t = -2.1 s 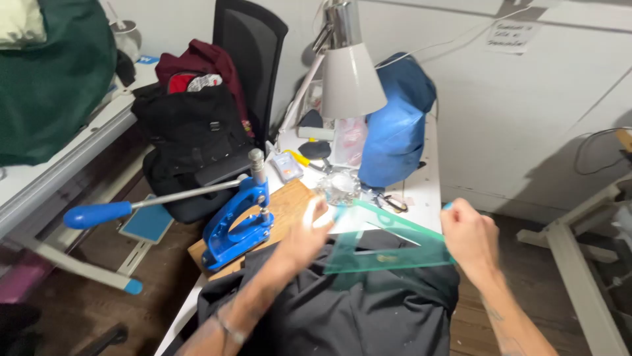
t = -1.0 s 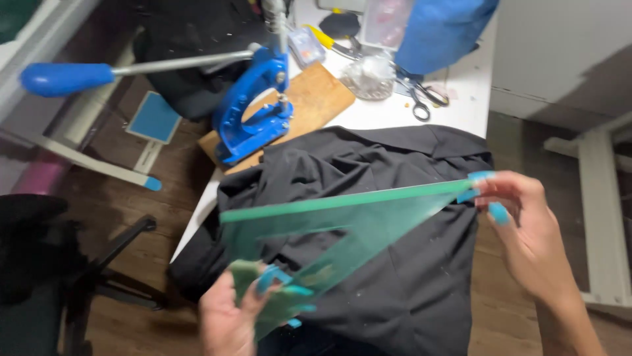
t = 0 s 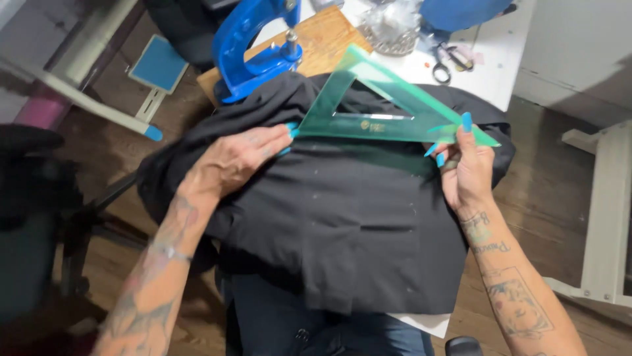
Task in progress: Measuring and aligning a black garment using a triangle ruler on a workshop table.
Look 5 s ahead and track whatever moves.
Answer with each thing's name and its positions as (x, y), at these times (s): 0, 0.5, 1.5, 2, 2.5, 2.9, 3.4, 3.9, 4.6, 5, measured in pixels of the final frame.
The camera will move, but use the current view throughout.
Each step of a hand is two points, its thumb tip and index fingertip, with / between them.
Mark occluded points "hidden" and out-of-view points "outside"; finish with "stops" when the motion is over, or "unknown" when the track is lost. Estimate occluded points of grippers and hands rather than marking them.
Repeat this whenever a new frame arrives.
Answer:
green triangle ruler: (380, 107) (424, 139) (526, 244) (512, 248) outside (441, 305) (455, 296) (453, 296) (396, 324) (513, 300)
black jacket: (336, 193) (336, 199) (358, 212) (358, 212) (352, 197) (356, 195) (343, 192) (347, 190) stops
left hand: (272, 154)/(291, 138) (281, 161)/(290, 149) (348, 319)/(349, 320) (366, 262)/(382, 241) (346, 179)/(370, 158) (340, 173)/(350, 161) (252, 220)/(262, 187) (272, 244)/(289, 205) (270, 330)/(281, 300) outside/(395, 304)
right hand: (464, 128)/(453, 137) (525, 168)/(499, 175) (596, 303)/(572, 326) (602, 323)/(571, 312) (562, 291)/(553, 305) (459, 217)/(447, 232) (479, 199)/(465, 213) (493, 197)/(479, 206) (504, 284)/(481, 282) (558, 279)/(526, 272)

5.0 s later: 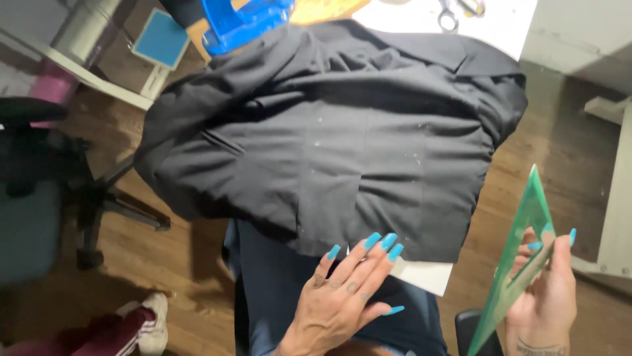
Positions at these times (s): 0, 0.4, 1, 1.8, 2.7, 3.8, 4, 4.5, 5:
green triangle ruler: (518, 262) (521, 286) (497, 287) (412, 286) (350, 283) (347, 284) (349, 274) (352, 249) (351, 250)
left hand: (392, 311)/(387, 259) (359, 286)/(357, 271) (303, 253)/(318, 234) (319, 313)/(322, 284) (297, 287)/(312, 301) (296, 287)/(311, 301) (295, 279)/(310, 294) (300, 255)/(315, 271) (301, 248)/(317, 268)
right hand: (568, 237)/(533, 232) (580, 241)/(549, 247) (575, 257)/(552, 256) (522, 261)/(516, 260) (456, 251)/(454, 284) (454, 244)/(452, 276) (463, 242)/(456, 270) (461, 215)/(469, 256) (460, 212)/(468, 250)

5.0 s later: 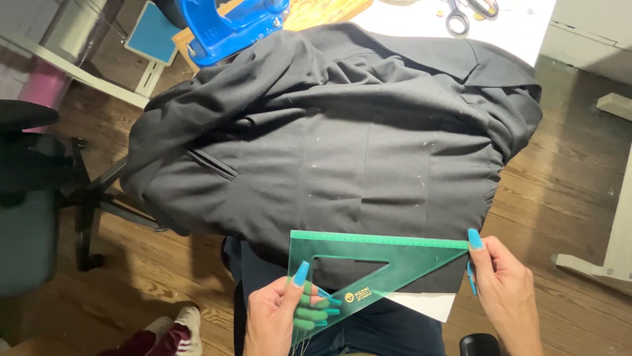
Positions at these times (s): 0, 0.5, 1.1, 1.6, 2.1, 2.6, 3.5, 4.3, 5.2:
green triangle ruler: (355, 275) (357, 276) (356, 249) (358, 243) (355, 250) (355, 248) (360, 223) (351, 214) (354, 214)
left hand: (303, 273)/(320, 293) (298, 277)/(314, 297) (304, 256)/(281, 293) (302, 250)/(281, 287) (304, 254)/(287, 291) (304, 253)/(284, 289) (296, 224)/(282, 257) (294, 212)/(264, 219) (330, 230)/(300, 187)
right hand: (474, 237)/(481, 278) (481, 239)/(486, 282) (477, 218)/(489, 246) (474, 217)/(487, 242) (472, 215)/(487, 243) (473, 213)/(489, 245) (481, 186)/(502, 217) (475, 195)/(509, 208) (445, 225)/(454, 191)

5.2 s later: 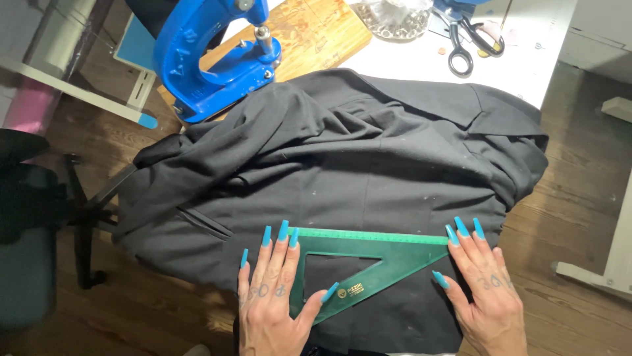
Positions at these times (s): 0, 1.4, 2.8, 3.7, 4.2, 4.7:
green triangle ruler: (351, 267) (350, 264) (346, 325) (346, 325) (355, 309) (349, 301)
black jacket: (341, 203) (341, 203) (343, 232) (350, 216) (344, 212) (344, 212)
left hand: (326, 288)/(294, 246) (323, 288)/(293, 243) (298, 242)/(305, 208) (314, 184)/(332, 151) (293, 337)/(288, 281) unknown
right hand: (443, 277)/(453, 243) (439, 275)/(448, 240) (481, 215)/(467, 192) (459, 219)/(453, 181) (468, 288)/(488, 272) (467, 280)/(482, 275)

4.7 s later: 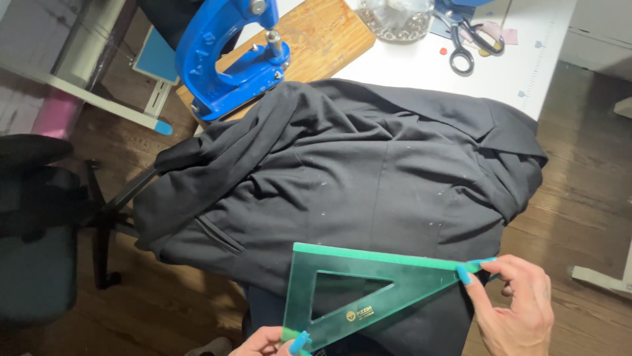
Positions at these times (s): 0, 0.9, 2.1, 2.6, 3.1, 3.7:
green triangle ruler: (355, 289) (352, 255) (351, 255) (351, 253) (357, 255) (357, 258)
right hand: (472, 271)/(487, 265) (452, 268)/(449, 249) (459, 276)/(457, 262) (455, 274)/(457, 254) (459, 272)/(458, 254) (460, 274)/(459, 255)

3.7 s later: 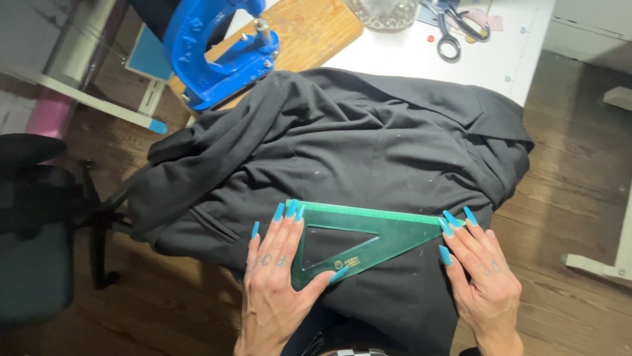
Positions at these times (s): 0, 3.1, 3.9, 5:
green triangle ruler: (348, 239) (331, 254) (350, 259) (347, 237)
left hand: (332, 274)/(297, 222) outside (396, 336)/(387, 310) (371, 282)/(370, 246)
right hand: (450, 254)/(448, 235) (424, 29)/(444, 29) (445, 24)/(459, 25) (531, 266)/(514, 269)

